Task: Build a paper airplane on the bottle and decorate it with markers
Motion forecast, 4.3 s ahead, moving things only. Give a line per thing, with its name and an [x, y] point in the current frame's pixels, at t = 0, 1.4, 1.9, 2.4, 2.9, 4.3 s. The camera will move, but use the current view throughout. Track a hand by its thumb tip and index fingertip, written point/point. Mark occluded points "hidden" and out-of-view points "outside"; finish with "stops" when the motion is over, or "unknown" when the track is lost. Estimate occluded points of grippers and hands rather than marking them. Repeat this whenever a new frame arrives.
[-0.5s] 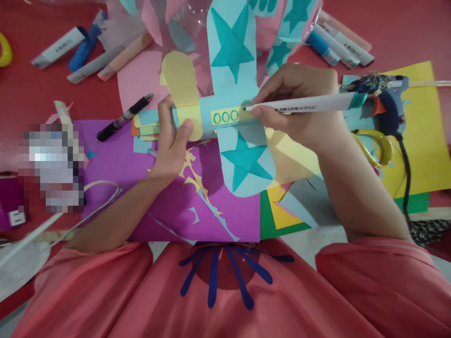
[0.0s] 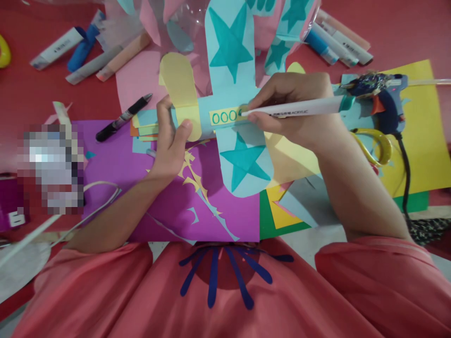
white acrylic marker with teal end: [297, 109] [330, 89] [315, 95] [313, 99] [323, 91] [336, 83]
right hand: [243, 118]/[253, 122] [254, 104]/[275, 108] [251, 108]/[272, 113] [248, 118]/[267, 118] [256, 107]/[276, 112] [272, 102]/[279, 107]

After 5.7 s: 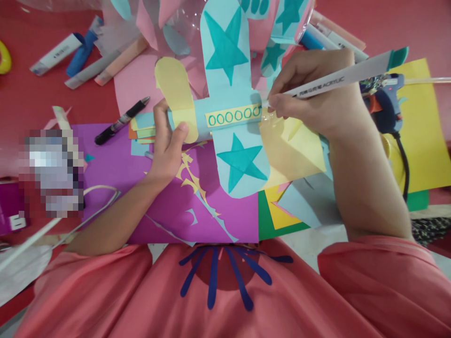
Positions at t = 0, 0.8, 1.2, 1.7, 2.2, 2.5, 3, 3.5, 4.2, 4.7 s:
blue and yellow paper airplane with stars: [230, 117] [242, 124] stops
white acrylic marker with teal end: [334, 81] [279, 121] [274, 124] [272, 128] [273, 124] [278, 121] [278, 122] [277, 123] [288, 115] [287, 116]
left hand: [186, 130]/[176, 101] [197, 138]/[192, 109] [197, 139]/[194, 110] [196, 136]/[193, 105] stops
right hand: [266, 102]/[277, 106] [235, 128]/[238, 125] [231, 128]/[241, 132] [232, 134]/[237, 137] [226, 130]/[239, 131] [229, 127]/[242, 131] [230, 128]/[243, 134] [229, 132]/[242, 135] [242, 123]/[249, 129] [243, 126]/[253, 132]

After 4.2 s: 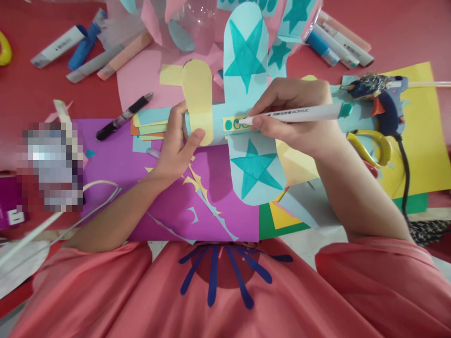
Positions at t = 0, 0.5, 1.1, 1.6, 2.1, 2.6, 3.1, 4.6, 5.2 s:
white acrylic marker with teal end: [295, 115] [294, 116] [297, 113] [298, 113] [298, 114] [302, 111] [306, 112] [306, 109] [307, 107]
right hand: [248, 122]/[254, 129] [249, 125]/[259, 132] [249, 121]/[257, 128] [249, 122]/[260, 130] [249, 126]/[262, 132] [248, 122]/[264, 126] [250, 117]/[262, 126] [253, 116]/[267, 127] [252, 118]/[268, 126]

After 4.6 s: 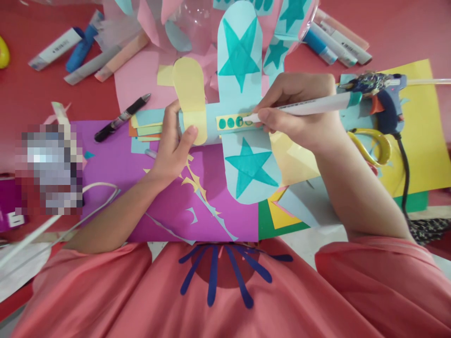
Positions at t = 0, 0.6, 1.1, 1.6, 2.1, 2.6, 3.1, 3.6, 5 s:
white acrylic marker with teal end: [302, 108] [303, 107] [301, 110] [337, 92] [307, 109] [315, 103] [309, 107] [310, 105] [315, 103]
right hand: [250, 116]/[264, 127] [249, 118]/[265, 126] [249, 119]/[261, 129] [272, 99]/[280, 112] [254, 110]/[270, 123] [256, 107]/[275, 119] [254, 115]/[268, 126] [257, 112]/[274, 124] [260, 105]/[274, 121]

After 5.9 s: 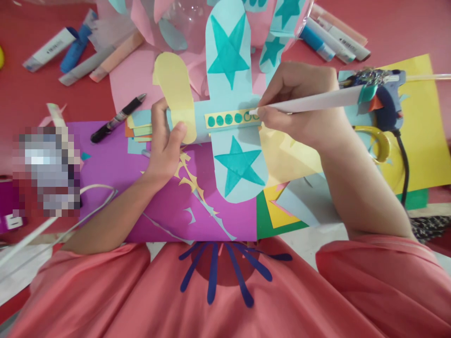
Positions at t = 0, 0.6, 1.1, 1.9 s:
white acrylic marker with teal end: [311, 102] [320, 95] [317, 99] [322, 94]
right hand: [254, 114]/[272, 114] [252, 107]/[276, 112] [254, 115]/[274, 118] [263, 108]/[275, 115]

